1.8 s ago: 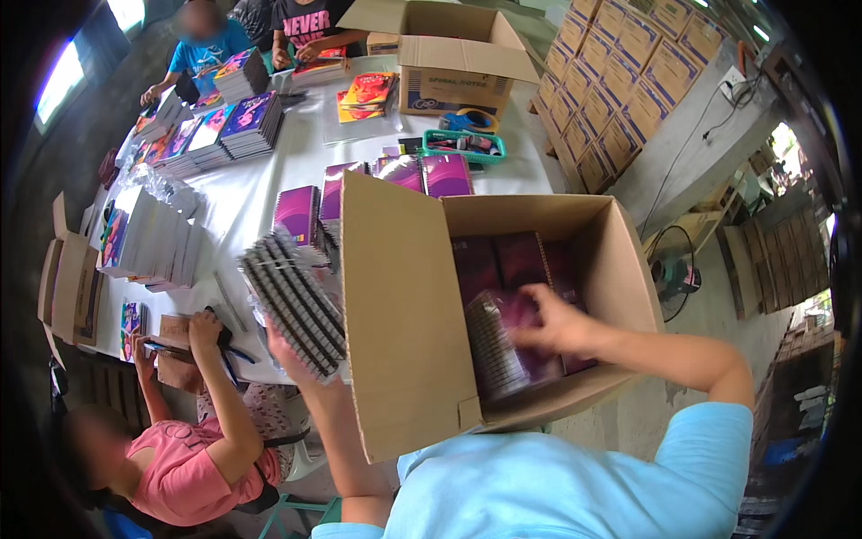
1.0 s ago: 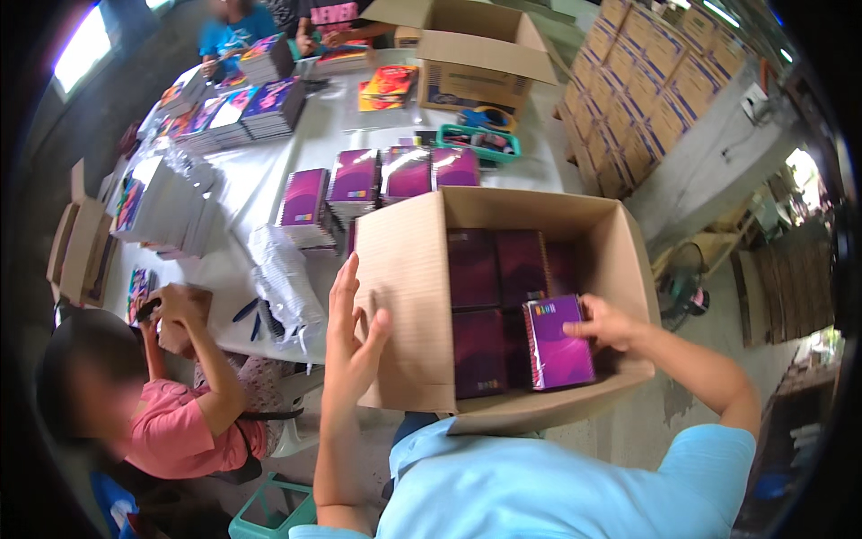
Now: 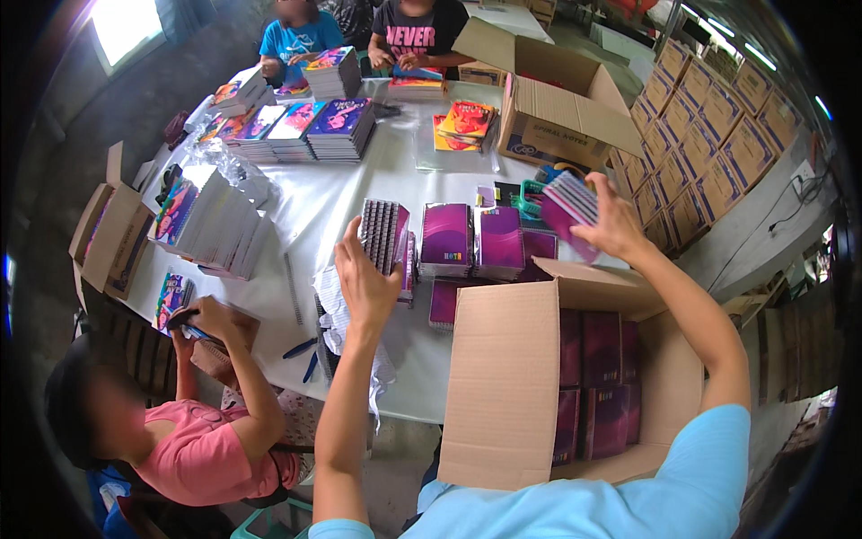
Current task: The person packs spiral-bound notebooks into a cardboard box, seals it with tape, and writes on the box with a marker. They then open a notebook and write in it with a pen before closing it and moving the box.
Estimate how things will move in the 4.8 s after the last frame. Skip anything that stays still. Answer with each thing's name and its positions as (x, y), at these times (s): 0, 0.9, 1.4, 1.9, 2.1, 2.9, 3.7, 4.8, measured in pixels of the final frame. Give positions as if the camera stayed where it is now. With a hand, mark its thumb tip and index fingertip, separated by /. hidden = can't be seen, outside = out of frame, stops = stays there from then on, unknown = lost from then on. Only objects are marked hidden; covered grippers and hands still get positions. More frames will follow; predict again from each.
wrapped pack of purple notebooks: (607, 420) (607, 420) (607, 420) (591, 400) (596, 414) (606, 427) (606, 427) hidden
wrapped pack of purple notebooks: (572, 213) (679, 356) (670, 377) (670, 377) (670, 377) (670, 377) hidden hidden
wrapped pack of purple notebooks: (382, 236) (492, 331) (594, 320) (689, 387) (645, 420) (645, 420) hidden hidden
wrapped pack of purple notebooks: (446, 236) (446, 236) (446, 236) (446, 236) (446, 236) (446, 236) (446, 236) (386, 237)
wrapped pack of purple notebooks: (500, 239) (500, 239) (500, 239) (500, 239) (500, 239) (500, 239) (500, 239) (635, 342)
left hand: (392, 260)/(356, 218) (464, 394)/(437, 313) (620, 383)/(581, 305) (587, 453)/(610, 445) (573, 463)/(584, 452) unknown
right hand: (579, 228)/(592, 178) (687, 367)/(701, 331) (677, 380)/(662, 312) (720, 386)/(743, 342) (697, 414)/(715, 383) unknown

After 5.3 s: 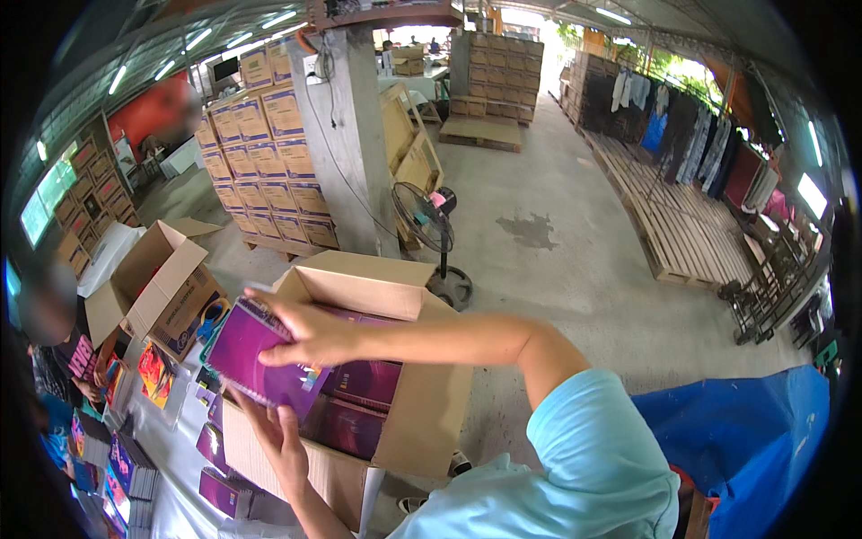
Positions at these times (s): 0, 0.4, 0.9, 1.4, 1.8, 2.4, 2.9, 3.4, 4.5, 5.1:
wrapped pack of purple notebooks: (269, 357) (304, 361) (311, 348) (304, 352) (298, 355) (288, 361) stops
wrapped pack of purple notebooks: (271, 385) (268, 406) stops
wrapped pack of purple notebooks: (221, 490) (221, 490) (221, 490) (226, 494) (186, 444) (316, 314) (304, 320) stops
wrapped pack of purple notebooks: hidden hidden hidden hidden hidden (227, 504) (306, 401) (365, 407) (319, 437) (319, 437)
wrapped pack of purple notebooks: (243, 477) (243, 477) (243, 477) (243, 477) (243, 477) (243, 477) (252, 472) (259, 468) (352, 343) (381, 351)
left hand: (269, 405)/(225, 380) (201, 459)/(161, 442) outside (225, 488)/(224, 505) (169, 477)/(157, 449) (224, 495)/(202, 512) (191, 469)/(187, 414) (266, 458)/(264, 468) (192, 473)/(191, 484) (229, 459)/(229, 468)
right hand: (262, 366)/(249, 285) (315, 369)/(284, 317) (347, 384)/(295, 377) (203, 427)/(176, 414) (163, 457)/(130, 372) (365, 340)/(315, 322) (273, 374)/(264, 356) (364, 419)/(364, 383) (333, 344)/(339, 326) (361, 332)/(378, 328)

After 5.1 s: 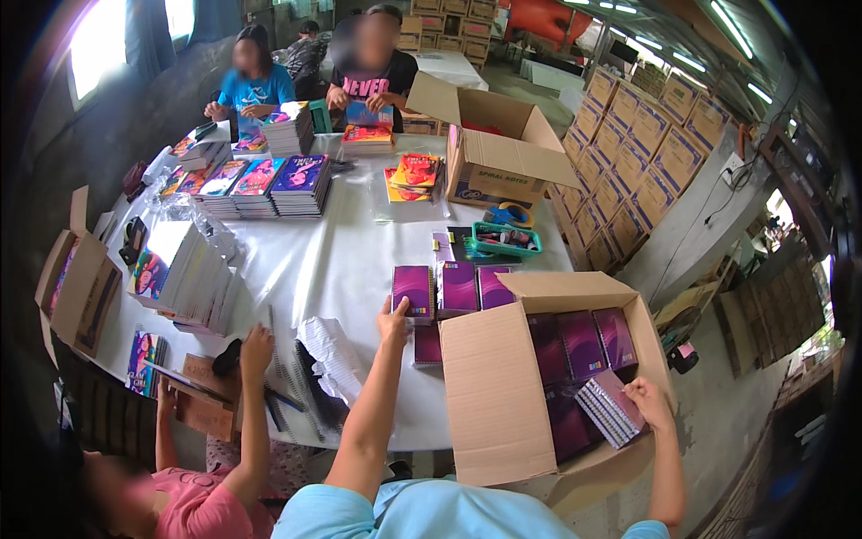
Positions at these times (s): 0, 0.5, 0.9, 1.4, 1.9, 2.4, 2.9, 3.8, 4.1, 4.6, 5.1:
wrapped pack of purple notebooks: (412, 291) (383, 293) (576, 322) (641, 392) (630, 391) (630, 391) (630, 391) (630, 391) (630, 391) hidden hidden
wrapped pack of purple notebooks: hidden (421, 298) (421, 298) (421, 298) (421, 298) (413, 291) (613, 308) (555, 336) stops
wrapped pack of purple notebooks: (427, 345) (427, 345) (427, 345) (427, 345) (427, 345) (427, 345) (427, 345) (401, 306) (607, 299) (591, 327) (594, 330)
wrapped pack of purple notebooks: (458, 287) (458, 287) (458, 287) (458, 287) (458, 287) (458, 287) (458, 287) (458, 287) (458, 287) (454, 283) (478, 283)
left hand: (408, 297)/(391, 294) (392, 320)/(338, 302) (563, 382)/(516, 316) (586, 445)/(597, 430) (420, 276)/(399, 263) (419, 299)/(390, 284) (564, 341)/(546, 244) (407, 283)/(371, 248) (458, 226)/(455, 188) (446, 282)/(442, 293) (484, 312)/(477, 284)
right hand: (623, 385)/(627, 394) (619, 413)/(629, 376) (608, 421)/(635, 362) (629, 391)/(653, 348) (623, 456)/(657, 429) (611, 435)/(627, 412) (646, 338)/(673, 265) (569, 324)/(597, 265) (622, 299)/(641, 248) (593, 325)/(609, 309) (597, 328)/(612, 313)

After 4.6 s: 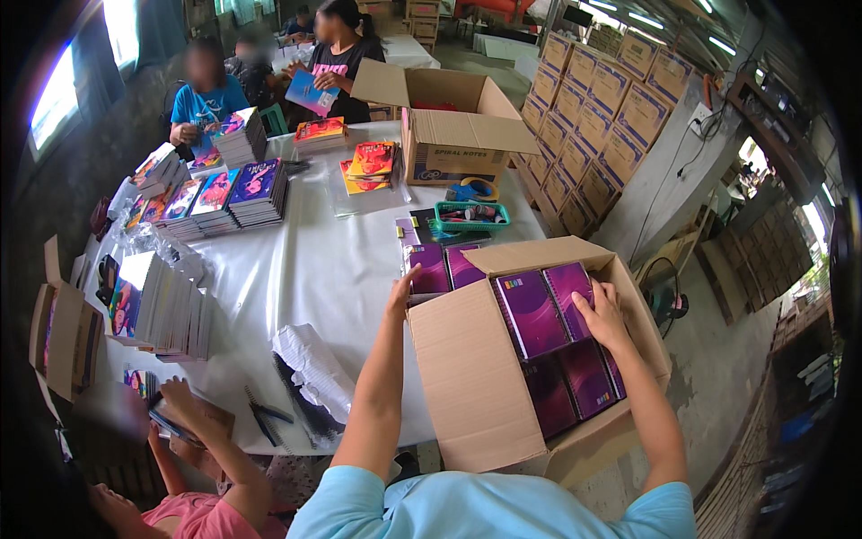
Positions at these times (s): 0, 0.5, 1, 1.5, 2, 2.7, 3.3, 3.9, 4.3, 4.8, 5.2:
wrapped pack of purple notebooks: (428, 268) (452, 266) (348, 240) (576, 340) (595, 362) (618, 368) (562, 393) stops
wrapped pack of purple notebooks: hidden (468, 276) (383, 238) (650, 347) (687, 345) (615, 288) stops
wrapped pack of purple notebooks: (465, 263) (465, 263) (465, 263) (465, 263) (465, 263) (465, 263) (465, 263) (485, 257) (453, 285) (418, 208) (628, 270)
wrapped pack of purple notebooks: hidden hidden hidden hidden hidden hidden hidden hidden hidden (441, 257) (445, 283)
left hand: (420, 269)/(418, 280) (462, 295)/(451, 266) (333, 257)/(355, 232) (617, 411)/(531, 283) (636, 385)/(604, 353) (609, 409)/(597, 352) (486, 334)/(468, 314) (500, 262)/(464, 253) (448, 284)/(426, 294) (437, 232)/(379, 198) (448, 294)/(458, 257)
right hand: (574, 297)/(590, 279) (579, 300)/(593, 282) (579, 298)/(596, 277) (669, 383)/(626, 297) (686, 364)/(697, 301) (655, 395)/(634, 312) (549, 381)/(567, 318) (485, 322)/(479, 284) (485, 318)/(481, 282) (451, 272)/(485, 172) (631, 286)/(657, 246)

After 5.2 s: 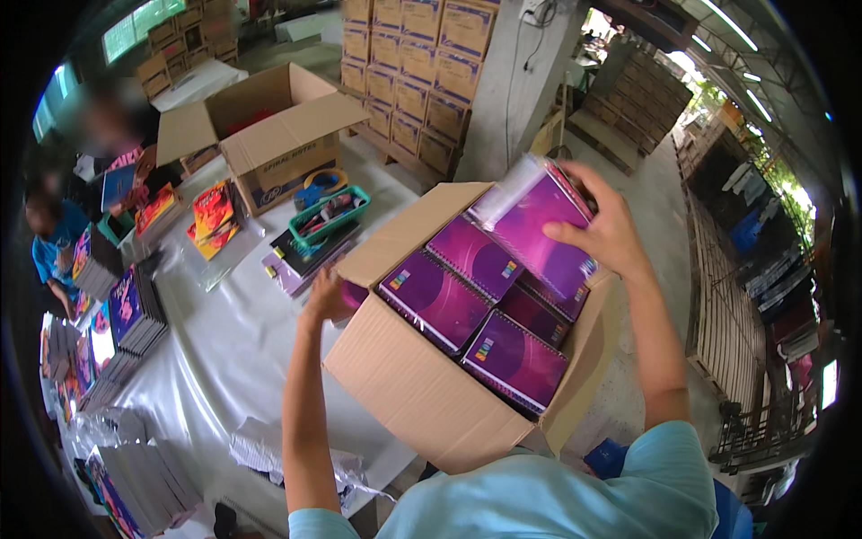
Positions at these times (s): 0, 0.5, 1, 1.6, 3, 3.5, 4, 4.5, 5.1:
blue tape dispenser with tape roll: (321, 187) (321, 187) (321, 187) (321, 187) (321, 187) (321, 187) (321, 187) (333, 193) (378, 164)
wrapped pack of purple notebooks: (539, 229) (559, 320) (578, 326) (578, 326) hidden hidden hidden hidden hidden
wrapped pack of purple notebooks: (350, 294) (286, 277) (660, 288) (582, 275) hidden hidden hidden hidden hidden
left hand: (359, 303)/(349, 263) (281, 260)/(264, 245) (701, 449)/(657, 339) (489, 448)/(457, 430) (586, 316)/(571, 308) (453, 339)/(403, 371) (420, 375)/(394, 390) (446, 375)/(421, 385) (438, 376)/(414, 388)
right hand: (546, 236)/(559, 176) (542, 311)/(561, 263) (689, 280)/(670, 216) (591, 304)/(579, 274) (478, 244)/(427, 215) (470, 283)/(417, 238) (422, 199)/(405, 198) (330, 204)/(317, 191) (367, 169)/(354, 138)

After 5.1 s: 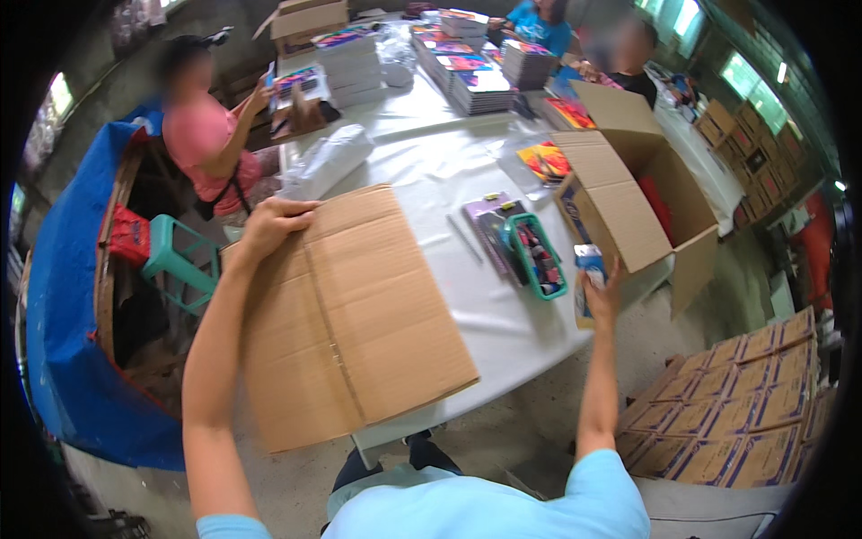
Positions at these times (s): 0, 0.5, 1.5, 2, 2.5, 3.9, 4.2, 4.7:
blue tape dispenser with tape roll: (589, 283) (353, 376) (301, 365) (305, 337) (309, 296) (444, 455) (472, 482) (592, 333)
left hand: (309, 217)/(313, 204) (320, 211)/(323, 199) (302, 227)/(302, 243) (312, 157)/(317, 166) (349, 241)/(346, 235) (382, 438)/(399, 409) (367, 351)/(359, 274) (306, 207)/(296, 209)
right hand: (585, 274)/(618, 253) (389, 415)/(434, 335) (301, 380)/(294, 315) (257, 297)/(314, 253) (266, 253)/(314, 249) (388, 461)/(404, 436) (458, 481)/(472, 449) (571, 333)/(584, 310)

